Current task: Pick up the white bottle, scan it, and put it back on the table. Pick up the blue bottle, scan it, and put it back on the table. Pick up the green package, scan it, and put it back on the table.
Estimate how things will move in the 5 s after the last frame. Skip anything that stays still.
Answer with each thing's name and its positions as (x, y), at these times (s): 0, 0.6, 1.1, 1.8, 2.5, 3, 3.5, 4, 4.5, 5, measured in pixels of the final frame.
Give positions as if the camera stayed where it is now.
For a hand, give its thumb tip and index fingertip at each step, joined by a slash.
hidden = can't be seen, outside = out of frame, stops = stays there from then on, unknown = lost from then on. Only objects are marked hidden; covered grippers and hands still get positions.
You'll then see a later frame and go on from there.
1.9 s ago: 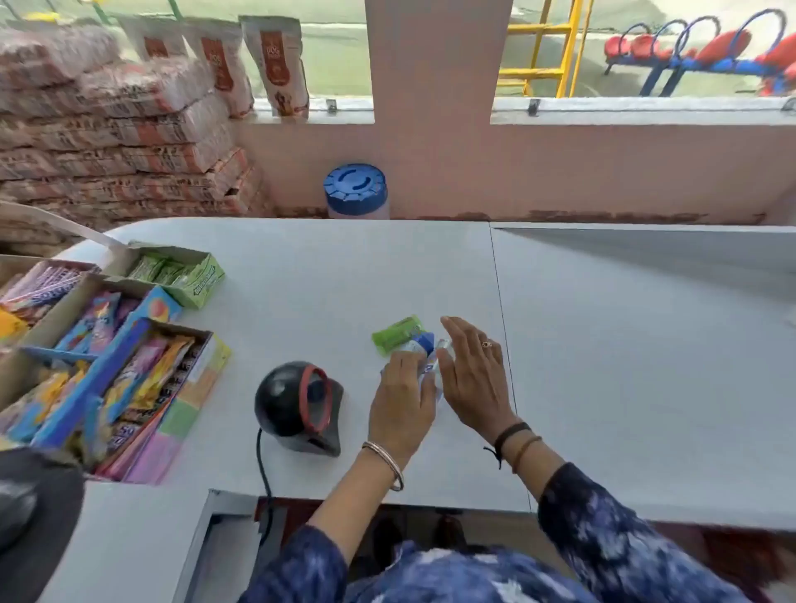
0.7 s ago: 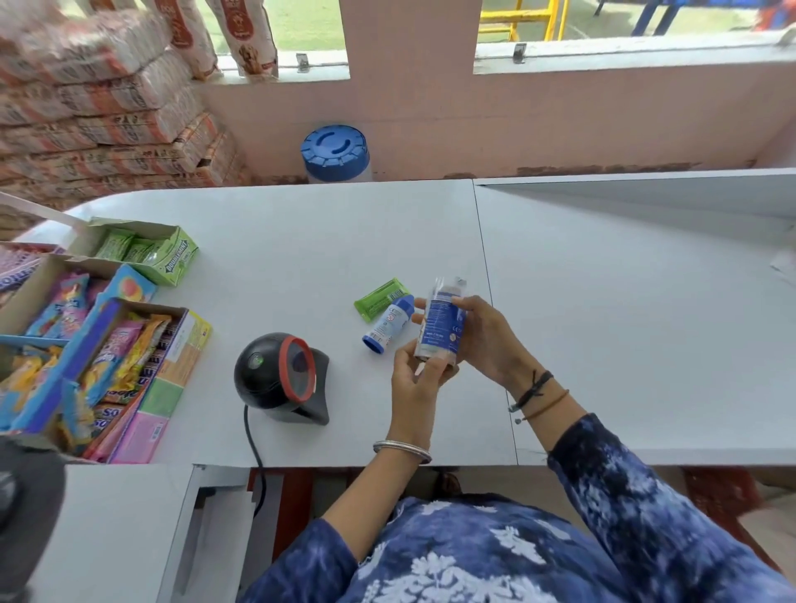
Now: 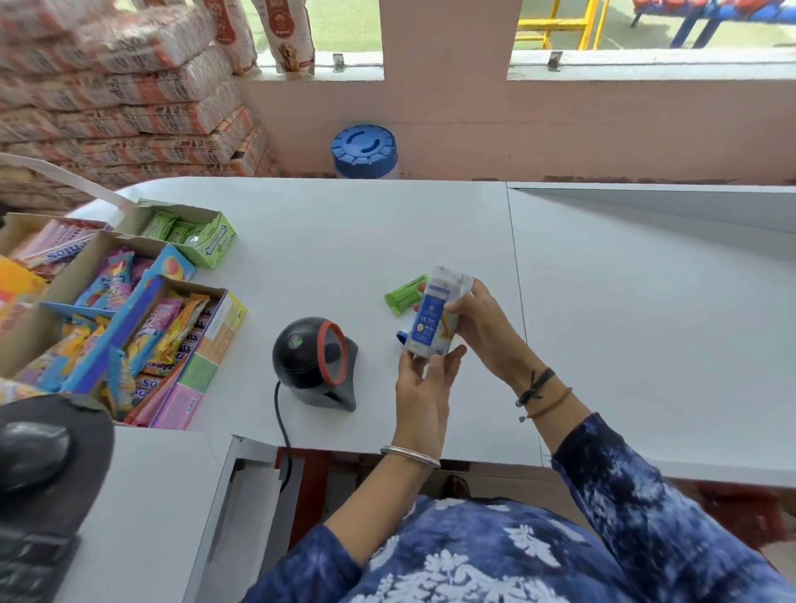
white bottle: (437, 313) (362, 325) (372, 315) (484, 246) stops
blue bottle: (403, 337) (403, 337) (415, 322) (424, 311) (473, 267) (364, 327) (469, 304) (491, 291) stops
green package: (405, 295) (405, 295) (405, 295) (405, 295) (405, 295) (405, 295) (408, 288) (437, 313) (466, 306) (366, 352)
left hand: (446, 345)/(430, 326) (343, 363)/(359, 339) (359, 353)/(378, 329) (418, 344)/(409, 325) (496, 312)/(452, 298) (365, 353)/(363, 336) (409, 310)/(399, 292) (433, 321)/(434, 322) (464, 317)/(462, 307) (381, 362)/(382, 341)
right hand: (441, 307)/(438, 283) (339, 334)/(366, 287) (350, 325)/(376, 277) (466, 255)/(502, 231) (486, 242)/(454, 241) (351, 325)/(378, 300) (453, 306)/(479, 284) (444, 327)/(462, 317) (488, 302)/(486, 303) (372, 376)/(383, 363)

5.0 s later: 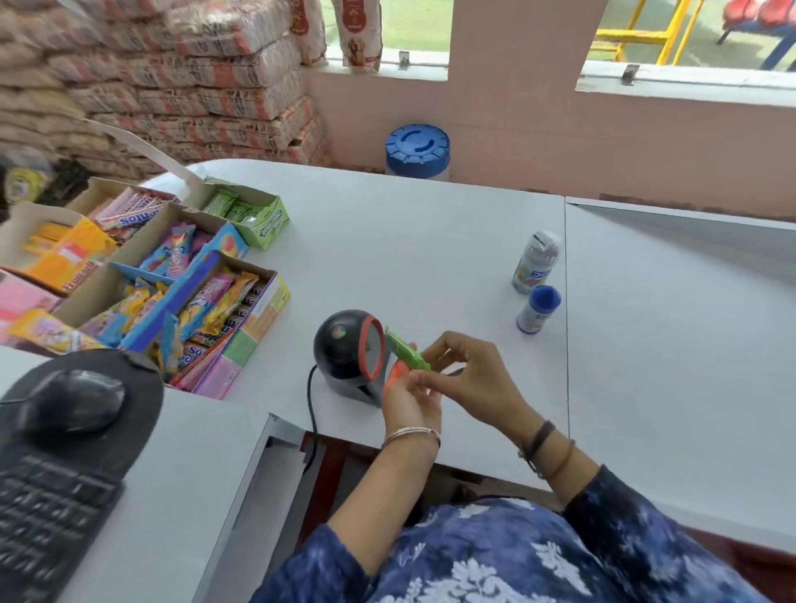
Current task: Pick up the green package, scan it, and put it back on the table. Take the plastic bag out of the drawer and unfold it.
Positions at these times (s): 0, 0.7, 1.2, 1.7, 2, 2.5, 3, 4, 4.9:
green package: (407, 352) (530, 351) stops
white plastic bag: hidden hidden outside outside outside outside (492, 281) (466, 182) (498, 141)
left hand: (419, 364)/(423, 343) (506, 375)/(520, 357) (421, 463)/(431, 447) outside unknown
right hand: (411, 377)/(423, 366) (562, 377)/(542, 361) (462, 444)/(449, 424) outside outside outside (606, 172)/(600, 202) (478, 178)/(500, 174) (543, 102)/(532, 100)

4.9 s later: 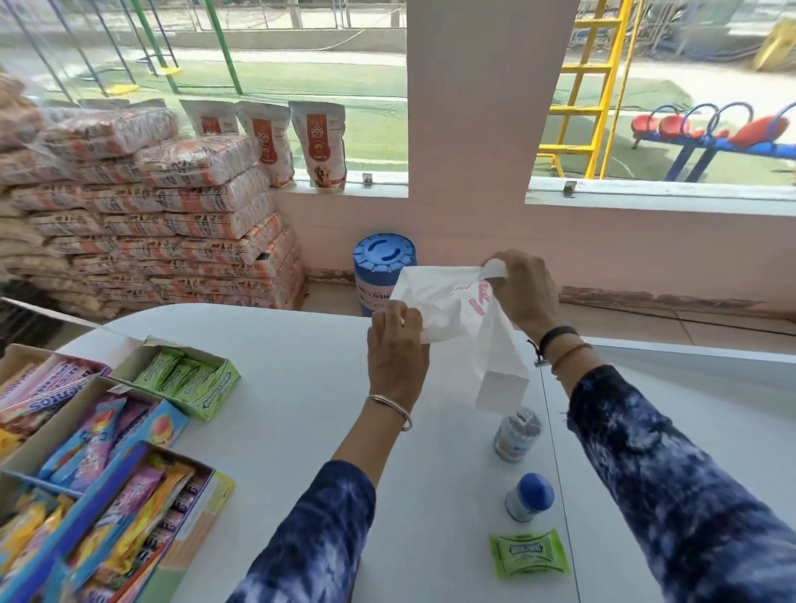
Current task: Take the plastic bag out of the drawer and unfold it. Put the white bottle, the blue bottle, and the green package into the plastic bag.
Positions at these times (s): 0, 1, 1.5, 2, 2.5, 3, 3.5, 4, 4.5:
white bottle: (516, 434) (520, 429) (485, 349) (471, 362) (471, 362) (471, 362) (471, 362) (471, 362) hidden
blue bottle: (529, 497) (529, 497) (529, 497) (529, 497) (470, 375) (442, 379) (442, 379) (442, 379) hidden
green package: (529, 553) (529, 553) (529, 553) (529, 553) (529, 553) (529, 553) (486, 471) (426, 380) hidden
white plastic bag: (460, 317) (485, 350) (463, 351) (469, 367) (456, 359) (465, 380) (466, 386) (453, 370) (470, 352)
left hand: (419, 345)/(415, 325) (457, 338)/(468, 345) (450, 358)/(456, 367) (435, 350)/(447, 371) (424, 352)/(438, 369) (426, 360)/(440, 374) (424, 377)/(435, 383) (419, 380)/(423, 386) (442, 320)/(429, 322)
right hand: (501, 273)/(490, 268) (517, 444)/(521, 407) (486, 356)/(496, 331) (494, 471)/(526, 433) (452, 389)/(474, 375) (478, 471)/(483, 452) (487, 459)/(499, 457) (474, 388)/(476, 378) (512, 314)/(514, 325)

